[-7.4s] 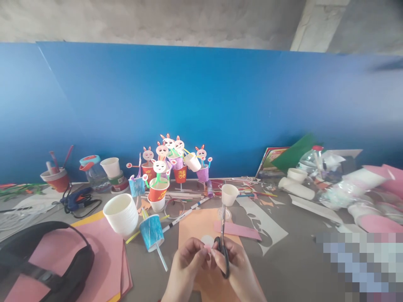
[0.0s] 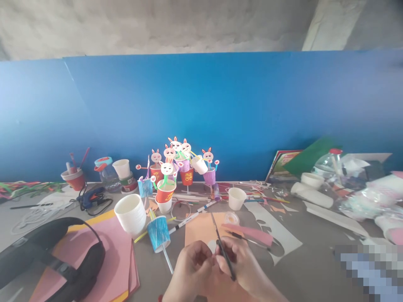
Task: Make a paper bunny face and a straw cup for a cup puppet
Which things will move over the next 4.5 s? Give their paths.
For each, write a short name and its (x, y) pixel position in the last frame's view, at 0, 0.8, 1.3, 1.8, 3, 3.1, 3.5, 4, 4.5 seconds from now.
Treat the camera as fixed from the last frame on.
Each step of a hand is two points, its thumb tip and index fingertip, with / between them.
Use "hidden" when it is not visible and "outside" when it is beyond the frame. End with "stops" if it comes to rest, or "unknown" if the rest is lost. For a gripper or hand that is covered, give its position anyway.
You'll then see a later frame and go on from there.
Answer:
black-handled scissors: (220, 241) (224, 235) (225, 237) (222, 237) (230, 242) (229, 243) (228, 261) (224, 274) (224, 274)
small pink paper piece: (214, 257) (213, 252) (214, 253) (210, 249) (217, 257) (216, 257) (210, 252) stops
left hand: (214, 258)/(210, 265) (213, 248)/(211, 262) (214, 247)/(213, 261) (210, 245)/(208, 258) (217, 255)/(215, 268) (217, 254)/(214, 269) (209, 247)/(211, 259) stops
right hand: (217, 261)/(219, 260) (213, 250)/(217, 258) (215, 252)/(218, 257) (213, 249)/(220, 261) (216, 257)/(221, 266) (215, 255)/(221, 266) (223, 270)/(235, 287) (221, 286)/(233, 298) (222, 286)/(231, 300)

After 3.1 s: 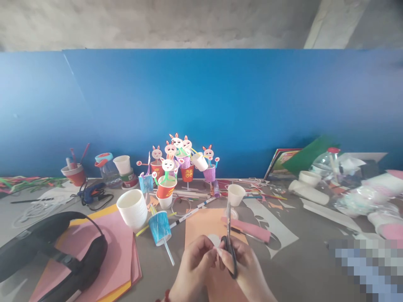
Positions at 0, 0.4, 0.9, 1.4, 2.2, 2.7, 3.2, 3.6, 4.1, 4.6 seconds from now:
black-handled scissors: (229, 237) (227, 253) (224, 265) stops
small pink paper piece: (217, 249) (210, 244) (210, 243) (210, 243) (211, 243) (211, 243) (211, 244) (211, 244) (210, 243) (208, 242)
left hand: (217, 246)/(214, 260) (209, 240)/(211, 251) (211, 240)/(210, 252) (211, 239)/(211, 251) (212, 240)/(212, 254) (212, 240)/(212, 252) (212, 241)/(212, 252) (213, 240)/(211, 252) (213, 242)/(212, 254) (213, 245)/(210, 253)
right hand: (216, 248)/(221, 258) (223, 261)/(234, 277) (221, 276)/(231, 287) (222, 276)/(230, 289) (223, 276)/(229, 290) (222, 276)/(230, 290) (223, 277)/(230, 288) (224, 277)/(231, 288) (222, 280)/(233, 288) (221, 285)/(244, 286)

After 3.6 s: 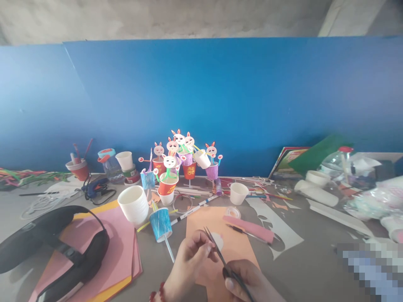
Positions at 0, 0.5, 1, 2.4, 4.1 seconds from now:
black-handled scissors: (225, 265) (226, 265) (227, 265) (230, 235) (219, 261)
left hand: (214, 240)/(212, 251) (214, 242)/(213, 253) (214, 244)/(211, 252) (218, 247)/(215, 252) (209, 234)/(207, 242)
right hand: (224, 277)/(232, 288) (223, 281)/(233, 288) (221, 285)/(245, 287) (216, 246)/(221, 255) (210, 275)/(227, 287)

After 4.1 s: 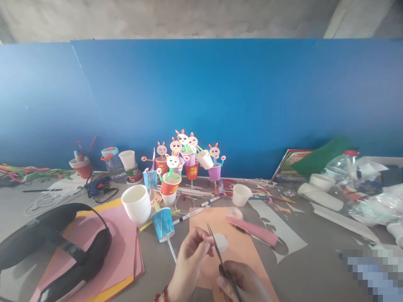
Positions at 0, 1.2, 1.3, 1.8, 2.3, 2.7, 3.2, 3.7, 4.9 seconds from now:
black-handled scissors: (222, 263) (223, 263) (224, 264) (229, 266) (235, 267) (236, 267) (238, 266) (236, 239) (233, 237)
small pink paper piece: (212, 240) (211, 239) (211, 239) (212, 242) (214, 244) (213, 245) (213, 245) (216, 250) (220, 248)
left hand: (213, 235)/(210, 244) (212, 236)/(209, 244) (213, 236)/(210, 244) (216, 241)/(211, 247) (219, 244)/(212, 248) (220, 248)/(213, 252) (220, 250)/(214, 252) (223, 251)/(216, 254) (219, 243)/(217, 253)
right hand: (213, 277)/(230, 289) (216, 279)/(236, 288) (217, 279)/(237, 289) (224, 285)/(245, 290) (235, 288)/(255, 287) (240, 291)/(258, 285) (241, 286)/(258, 281) (232, 258)/(233, 263) (218, 248)/(225, 256)

